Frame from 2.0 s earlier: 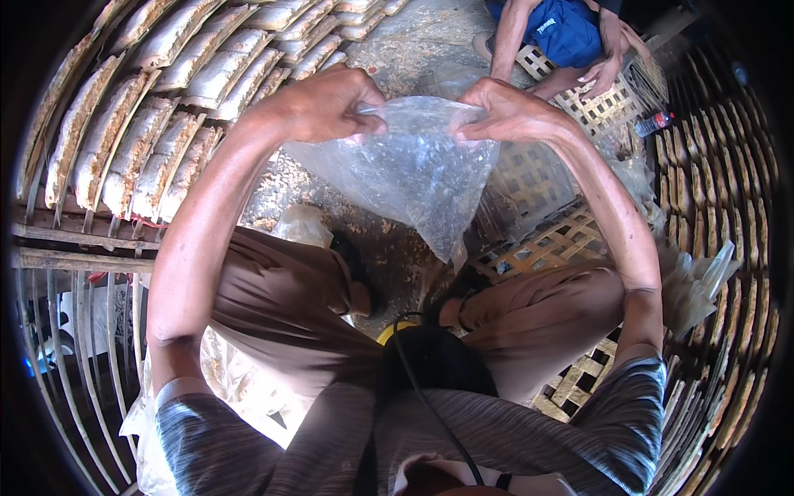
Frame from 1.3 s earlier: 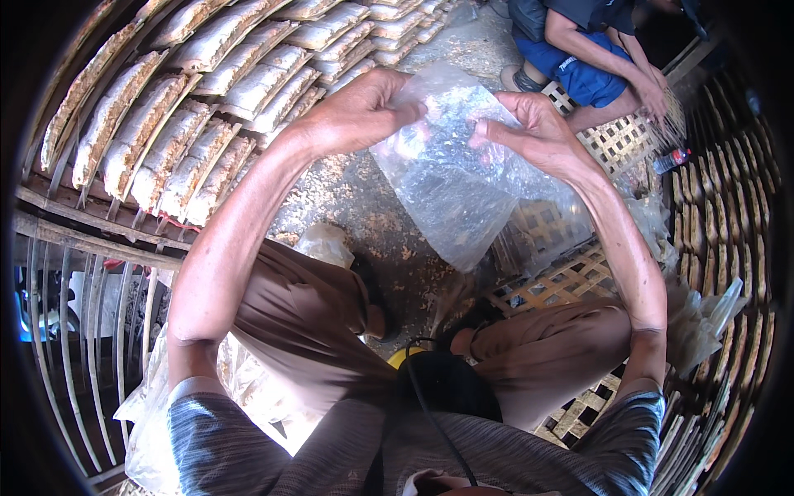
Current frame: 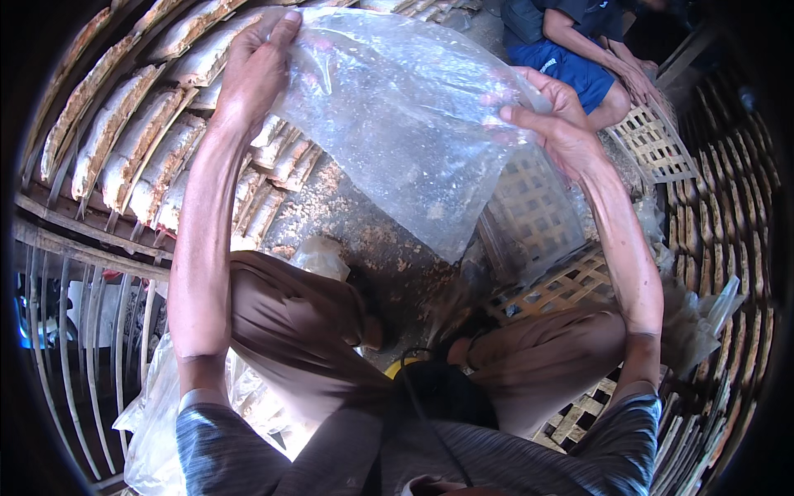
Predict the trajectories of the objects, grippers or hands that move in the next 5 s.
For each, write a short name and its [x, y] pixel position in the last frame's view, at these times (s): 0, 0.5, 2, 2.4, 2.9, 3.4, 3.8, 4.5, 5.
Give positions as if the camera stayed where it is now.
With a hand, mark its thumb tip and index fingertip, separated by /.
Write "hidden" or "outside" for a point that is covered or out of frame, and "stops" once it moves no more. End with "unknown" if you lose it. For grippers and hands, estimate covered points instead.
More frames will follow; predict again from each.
clear plastic sheet: [403, 118] [439, 145] [404, 176] [398, 159] [391, 147] [360, 125] [385, 148] [450, 150] [411, 107]
left hand: [299, 19]/[313, 32] [446, 145]/[438, 100] [369, 55]/[339, 98] [332, 29]/[314, 57] [343, 92]/[329, 58] [289, 24]/[254, 12] [363, 100]/[360, 49] [410, 82]/[410, 87] [289, 21]/[301, 28]
right hand: [499, 107]/[487, 85] [452, 143]/[438, 130] [426, 154]/[416, 159] [444, 174]/[436, 175] [449, 164]/[443, 160] [474, 172]/[471, 164] [467, 151]/[464, 138] [483, 143]/[478, 129] [531, 89]/[516, 82]

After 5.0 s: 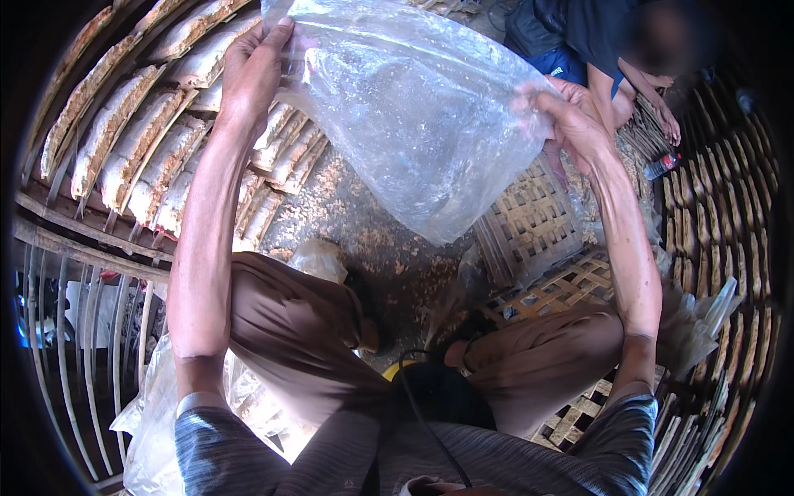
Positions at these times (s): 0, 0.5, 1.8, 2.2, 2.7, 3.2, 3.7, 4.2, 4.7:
clear plastic sheet: [409, 112] [399, 102] [420, 111] [422, 105] [437, 116] [448, 184] [468, 239] [484, 164] [574, 170]
left hand: [289, 24]/[301, 31] [263, 23]/[272, 26] [323, 38]/[340, 51] [347, 56]/[340, 41] [324, 55]/[338, 56] [393, 133]/[412, 71] [432, 194]/[457, 164] [398, 83]/[391, 101] [564, 111]/[556, 101]
right hand: [528, 94]/[513, 87] [519, 81]/[500, 87] [542, 86]/[528, 79] [548, 80]/[533, 70] [550, 81]/[539, 76] [476, 157]/[454, 146] [484, 210]/[475, 198] [538, 141]/[537, 144] [635, 158]/[633, 162]

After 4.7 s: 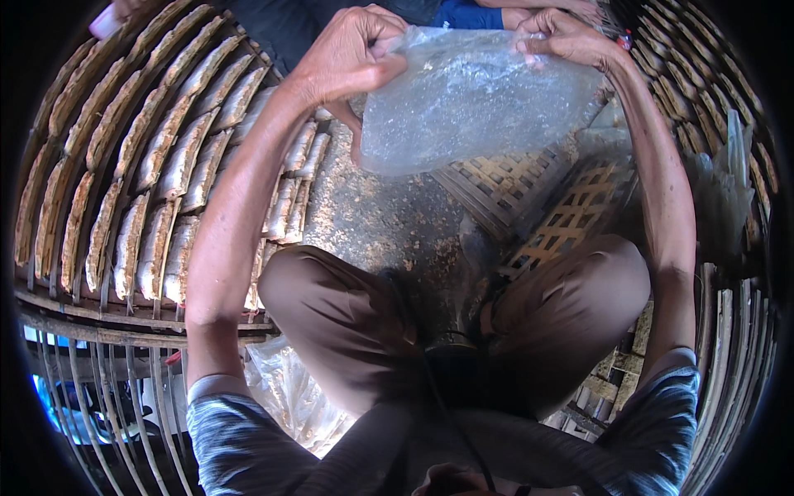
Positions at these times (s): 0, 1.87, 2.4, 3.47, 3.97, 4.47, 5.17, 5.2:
clear plastic sheet: [478, 99] [472, 150] [474, 155] [459, 151] [459, 151] hidden hidden hidden
woven bamboo tray: [568, 217] [568, 217] [568, 217] [599, 157] [567, 64] [395, 67] [391, 119] [393, 118]
left hand: [395, 64]/[380, 63] [442, 183]/[441, 154] [426, 187]/[432, 158] [387, 195]/[392, 188] [385, 39]/[373, 33] [230, 54]/[271, 75] [205, 116]/[240, 135] [204, 116]/[240, 135]
right hand: [519, 49]/[524, 55] [470, 190]/[457, 180] [471, 198]/[476, 174] [637, 103]/[650, 113] [675, 78]/[666, 66] outside [421, 158]/[409, 110] [416, 150]/[402, 97]

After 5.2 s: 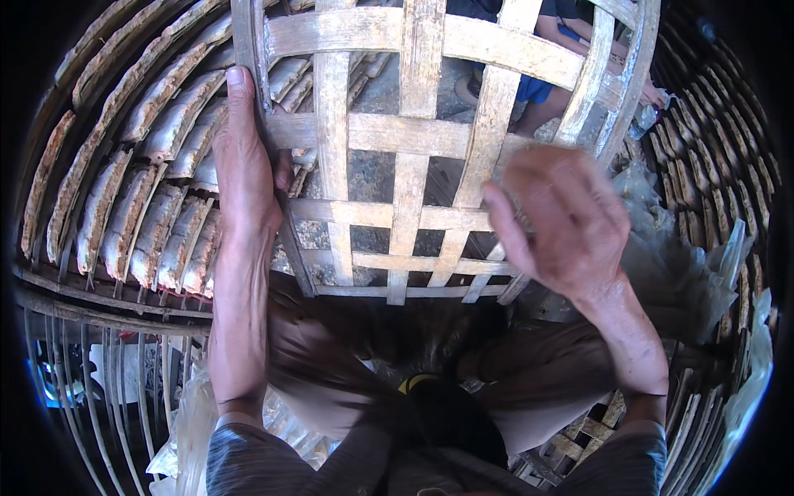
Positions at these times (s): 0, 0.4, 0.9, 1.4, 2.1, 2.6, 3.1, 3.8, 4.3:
woven bamboo tray: [440, 139] [397, 105] [390, 104] [431, 100] [614, 88] [560, 87] [514, 84] [484, 69] [472, 59]
left hand: [235, 74]/[270, 110] [196, 67]/[239, 88] [192, 76]/[245, 110] [253, 36]/[298, 92] [455, 11]/[470, 92] [385, 22]/[422, 87] [310, 50]/[353, 113] [264, 57]/[316, 112] [257, 59]/[310, 108]
right hand: [490, 207]/[497, 144] [458, 257]/[456, 200] [446, 261]/[429, 192] [445, 231]/[463, 171] [490, 128]/[534, 30] [441, 203]/[470, 101] [471, 195]/[498, 84] [479, 177]/[493, 120] [492, 185]/[511, 131]

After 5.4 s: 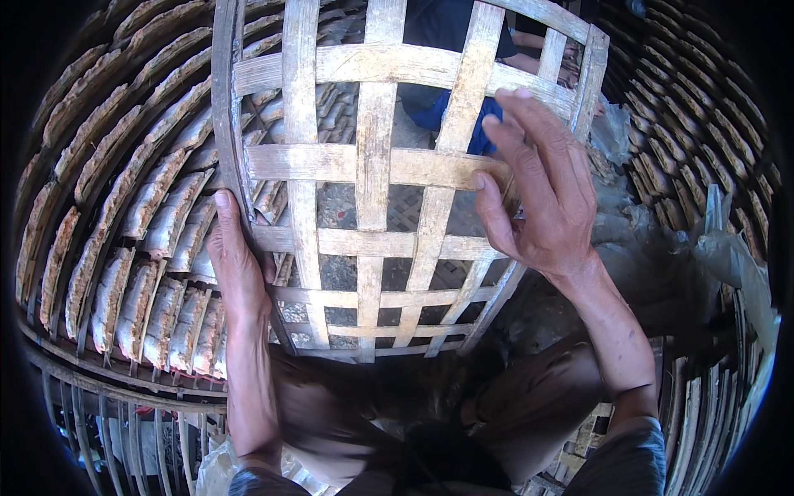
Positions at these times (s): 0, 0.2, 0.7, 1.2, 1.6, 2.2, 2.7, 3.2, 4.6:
woven bamboo tray: [403, 167] [380, 147] [368, 141] [356, 189] [355, 199] [356, 226] [359, 227] [368, 229] [365, 240]
left hand: [219, 192]/[256, 220] [212, 189]/[249, 212] [215, 194]/[257, 211] [217, 190]/[263, 219] [209, 189]/[254, 193] [199, 190]/[240, 191] [199, 191]/[235, 188] [216, 189]/[256, 186] [215, 192]/[253, 190]
right hand: [470, 185]/[492, 116] [451, 202]/[475, 136] [419, 234]/[453, 142] [423, 268]/[412, 197] [418, 311]/[384, 260] [406, 313]/[387, 260] [407, 366]/[371, 330] [382, 358]/[347, 329] [396, 379]/[376, 369]

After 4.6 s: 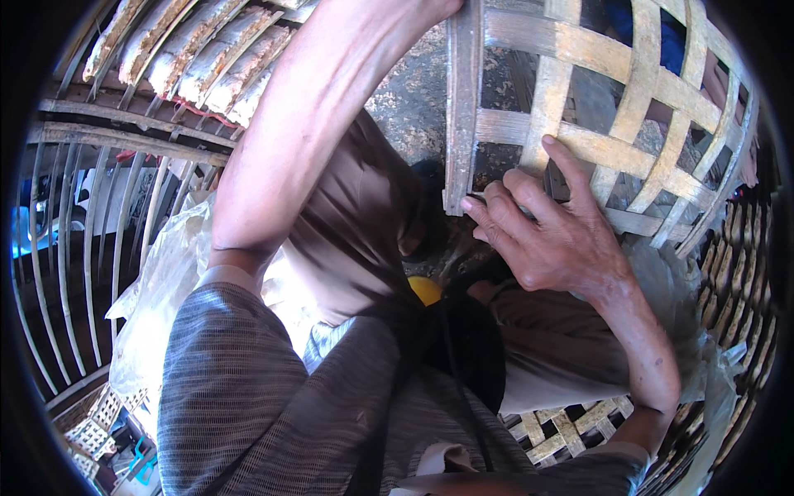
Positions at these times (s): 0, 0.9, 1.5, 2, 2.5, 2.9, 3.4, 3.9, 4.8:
woven bamboo tray: [608, 62] [595, 33] [576, 18] [570, 18] [577, 11] [537, 1] [561, 2] [565, 2] [574, 28]
right hand: [487, 231]/[477, 204] [697, 156]/[678, 126] [656, 151]/[657, 110] [648, 158]/[649, 111] [696, 128]/[687, 120] [674, 159]/[669, 171] [640, 146]/[638, 120] [681, 135]/[664, 98] [676, 128]/[666, 103]

